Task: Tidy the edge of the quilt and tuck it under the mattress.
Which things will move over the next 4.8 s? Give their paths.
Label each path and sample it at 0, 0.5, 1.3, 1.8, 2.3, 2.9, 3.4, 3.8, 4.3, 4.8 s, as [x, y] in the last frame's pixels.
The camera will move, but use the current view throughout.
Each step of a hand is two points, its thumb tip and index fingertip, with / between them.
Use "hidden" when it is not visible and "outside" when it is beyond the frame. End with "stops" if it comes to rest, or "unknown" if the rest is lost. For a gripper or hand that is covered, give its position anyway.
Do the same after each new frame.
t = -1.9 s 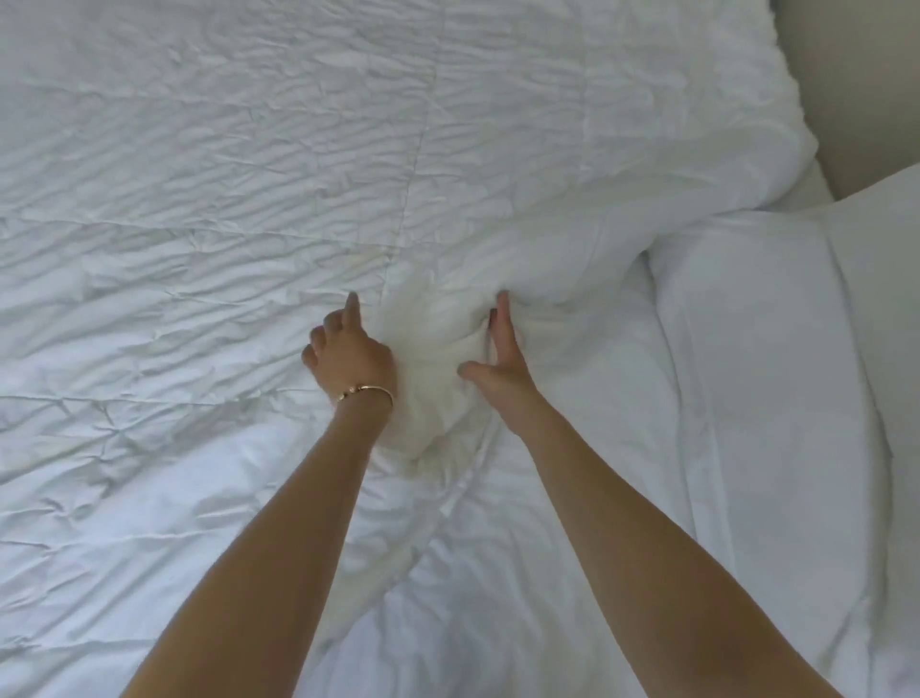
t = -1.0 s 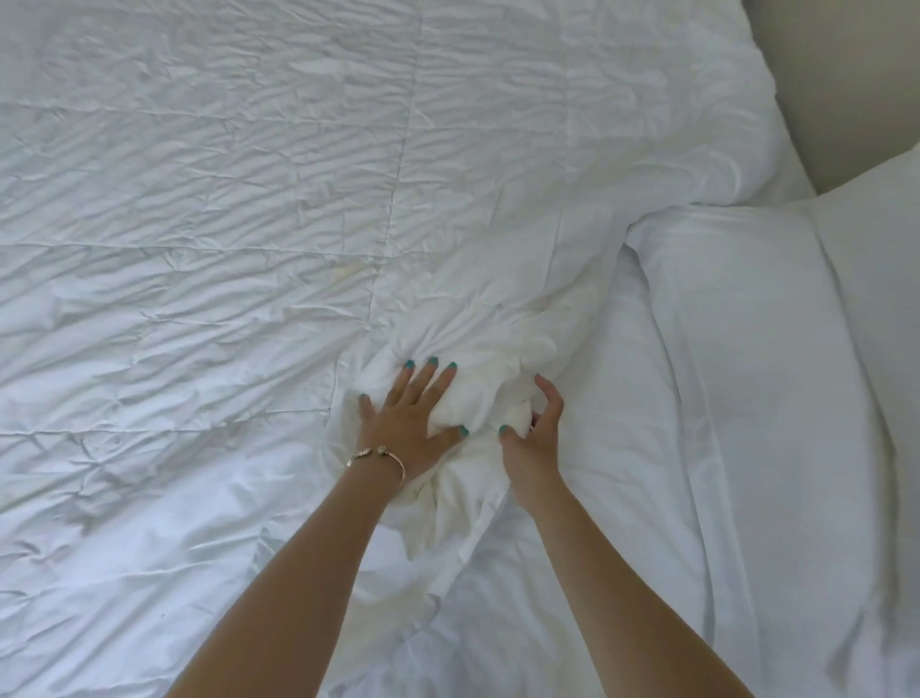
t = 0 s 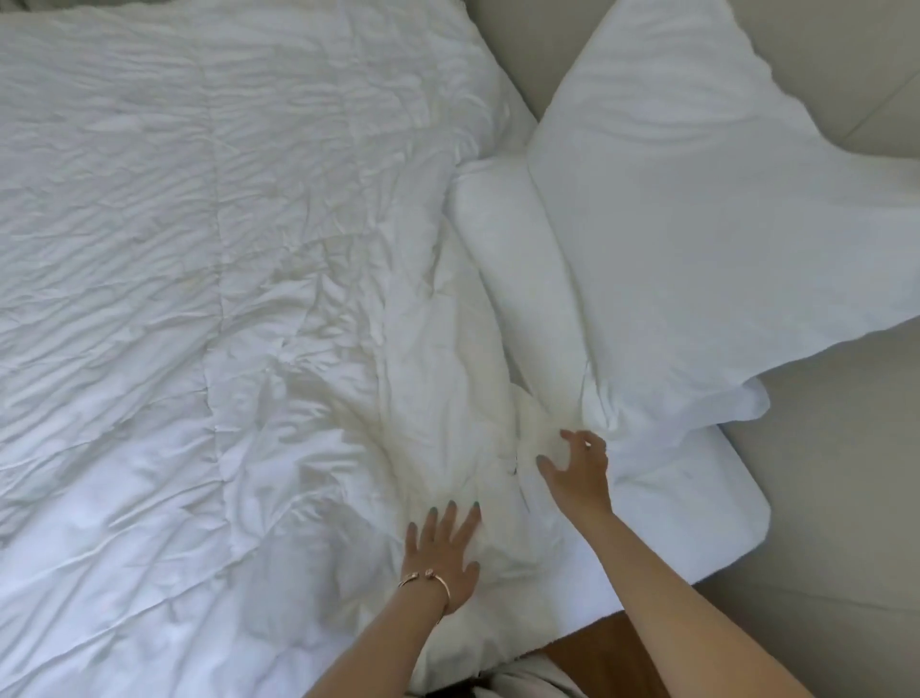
white quilt: [237, 324] [208, 372] [239, 407] [226, 406] [294, 401] [348, 342] [332, 333] [293, 362] [242, 442] [223, 456]
left hand: [474, 558]/[472, 504] [505, 447]/[465, 425] [562, 451]/[536, 423] [530, 445]/[514, 433] [584, 352]/[560, 340] [675, 346]/[624, 305] [623, 346]/[622, 344] [468, 491]/[469, 453] [350, 668]/[333, 573] [278, 644]/[325, 598]
right hand: [540, 459]/[560, 434] [519, 443]/[535, 430] [569, 418]/[587, 400] [533, 432]/[550, 427] [734, 426]/[712, 379] [682, 454]/[669, 414] [681, 393]/[644, 335] [604, 430]/[590, 398] [415, 630]/[402, 557] [437, 590]/[401, 572]

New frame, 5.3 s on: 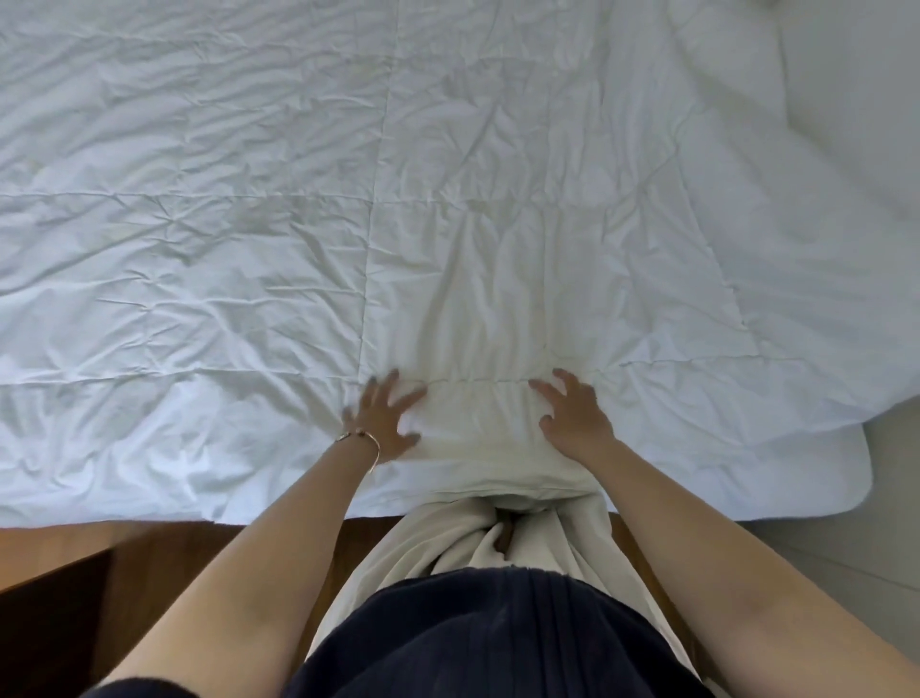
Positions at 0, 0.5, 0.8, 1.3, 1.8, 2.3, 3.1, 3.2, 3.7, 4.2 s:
white quilt: [388, 245] [388, 236] [384, 219] [410, 226] [506, 169] [519, 167] [418, 151] [406, 151] [450, 144] [468, 153]
left hand: [418, 438]/[423, 390] [427, 462]/[444, 421] [443, 409]/[452, 369] [551, 405]/[561, 348] [700, 341]/[715, 275] [757, 379]/[769, 306] [771, 464]/[801, 330] [762, 409]/[831, 326] [793, 376]/[815, 295] [916, 248]/outside
right hand: [544, 420]/[529, 391] [537, 470]/[513, 454] [522, 439]/[515, 416] [627, 405]/[636, 356] [856, 332]/outside [830, 370]/[865, 320] [840, 311]/[845, 285] [837, 296]/[858, 262] outside/[917, 298] outside

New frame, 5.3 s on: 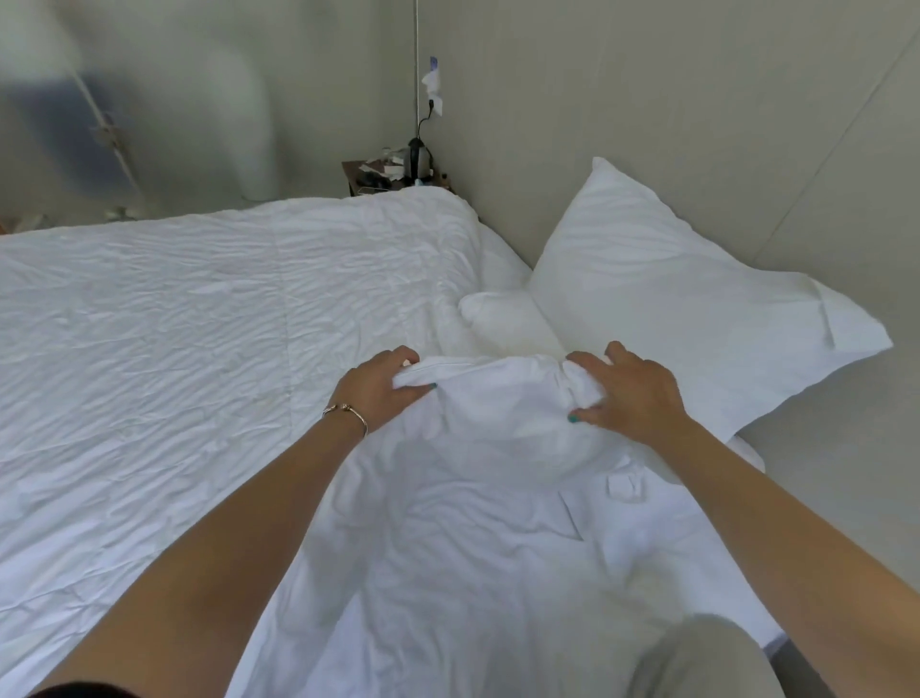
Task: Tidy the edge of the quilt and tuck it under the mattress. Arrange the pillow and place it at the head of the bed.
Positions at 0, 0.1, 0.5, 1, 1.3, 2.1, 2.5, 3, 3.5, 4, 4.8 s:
white quilt: [273, 396] [282, 394] [303, 331] [337, 300] [317, 307] [307, 316] [279, 316] [269, 287] [278, 280] [329, 248] [344, 263]
left hand: [427, 384]/[415, 369] [432, 381]/[420, 367] [430, 277]/[431, 244] [406, 296]/[398, 286] [397, 309]/[401, 299] [353, 361]/[354, 320] [283, 397]/[298, 352] [217, 271]/[222, 237] [358, 286]/[347, 282] [424, 229]/[426, 233] [451, 253]/[448, 238]
right hand: [571, 416]/[572, 359] [589, 393]/[591, 348] [611, 246]/[610, 219] [489, 285]/[484, 265] [491, 314]/[491, 305] [430, 305]/[430, 269] [451, 309]/[448, 295] [383, 223]/[380, 192] [377, 299]/[408, 289] [464, 196]/[475, 156] [459, 278]/[448, 271]

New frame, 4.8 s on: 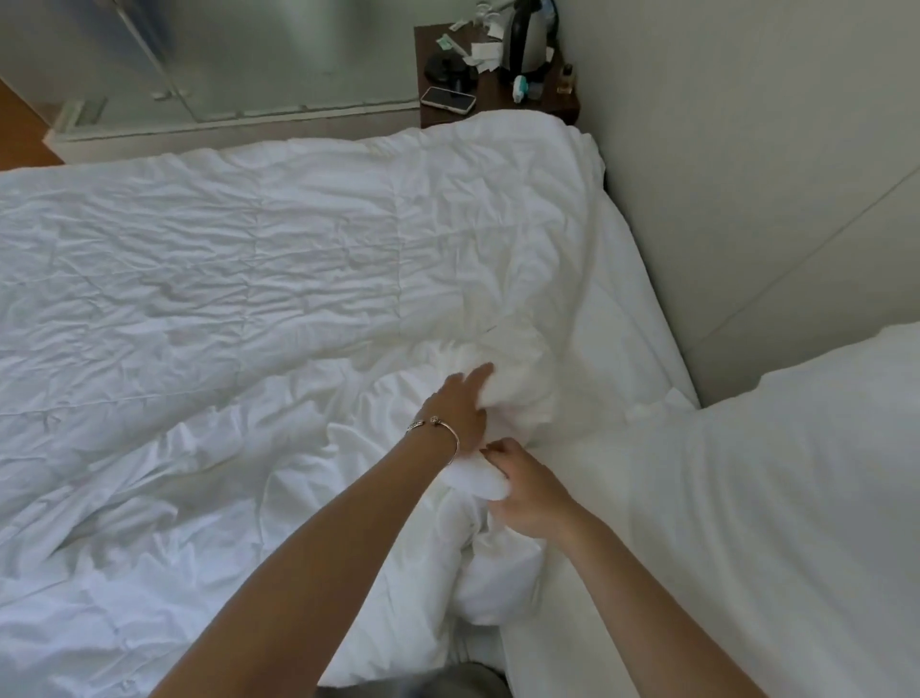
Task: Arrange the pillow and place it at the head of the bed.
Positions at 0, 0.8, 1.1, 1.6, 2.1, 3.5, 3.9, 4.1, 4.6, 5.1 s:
white quilt: [295, 367] [242, 363] [217, 354] [211, 367] [355, 395] [465, 342] [452, 348] [445, 379] [402, 438] [401, 431]
left hand: [485, 406]/[492, 357] [361, 421]/[357, 339] [258, 402]/[263, 344] [354, 338]/[352, 289] [558, 427]/[561, 362] [588, 347]/[574, 323] [638, 377]/[629, 370] [564, 433]/[561, 408] [657, 588]/[635, 512] [632, 630]/[637, 556]
right hand: [480, 498]/[467, 458] [386, 593]/[379, 514] [434, 544]/[439, 510] [596, 513]/[621, 546] [639, 614]/[677, 594] [615, 428]/[624, 359] [639, 415]/[670, 395] [644, 411]/[662, 385] outside/[671, 611] outside

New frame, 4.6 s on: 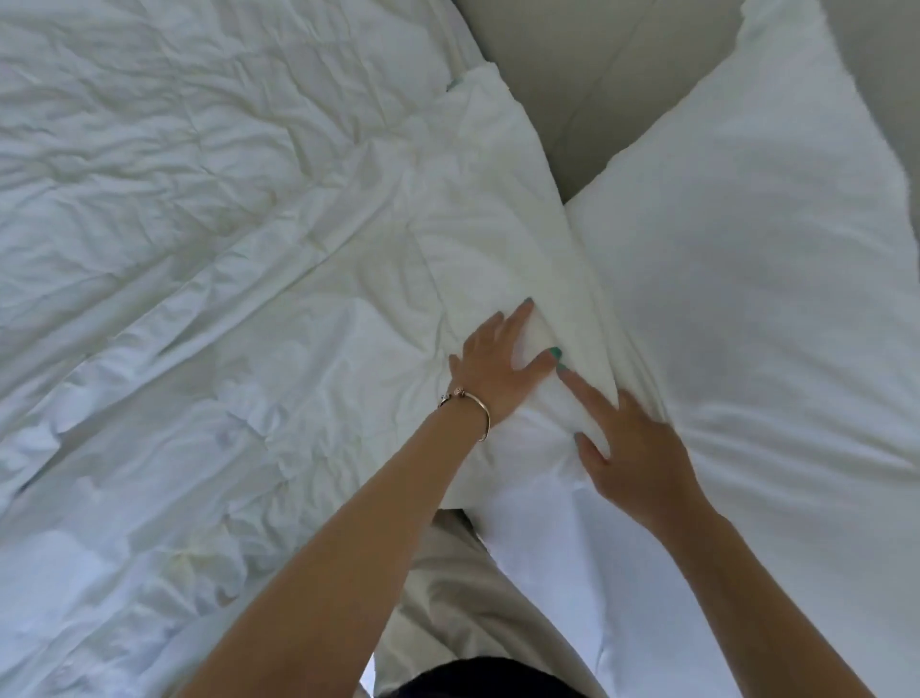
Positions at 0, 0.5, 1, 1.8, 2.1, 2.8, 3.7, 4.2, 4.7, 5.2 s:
white quilt: [273, 288] [269, 282] [312, 254] [259, 262] [166, 309] outside outside [49, 318] [242, 233] [230, 235]
left hand: [556, 350]/[528, 299] [541, 392]/[535, 336] [514, 251]/[508, 241] [407, 308]/[392, 277] [302, 398]/[280, 362] outside outside [66, 358]/[50, 335] [197, 238]/[152, 199] [257, 273]/[231, 244]
right hand: [576, 436]/[571, 359] [628, 468]/[621, 424] [538, 305]/[555, 265] [445, 294]/[466, 252] [353, 340]/[376, 296] [69, 388]/[84, 370] [55, 389]/[61, 338] [183, 342]/[187, 324] [331, 205]/[308, 142] [293, 242]/[300, 205]

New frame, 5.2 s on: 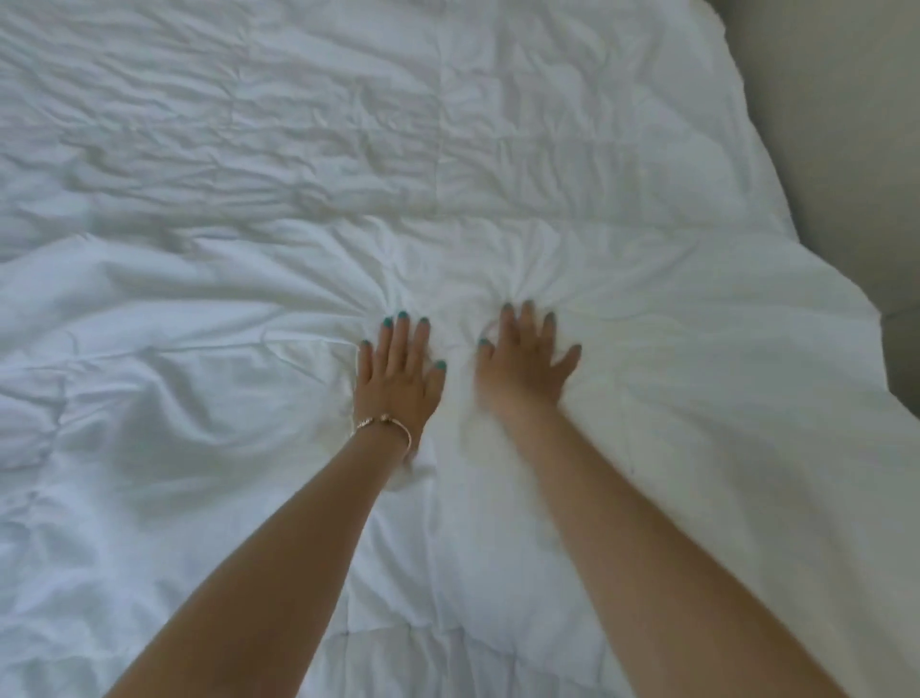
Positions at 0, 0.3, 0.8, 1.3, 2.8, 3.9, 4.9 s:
white quilt: [424, 309] [289, 336] [2, 395] [74, 426] outside outside outside
left hand: [434, 362]/[420, 319] [278, 423]/[287, 374] outside outside outside outside outside
right hand: [490, 340]/[513, 299] [350, 429]/[377, 378] [100, 451]/[137, 405] [139, 450]/[165, 403] outside outside outside

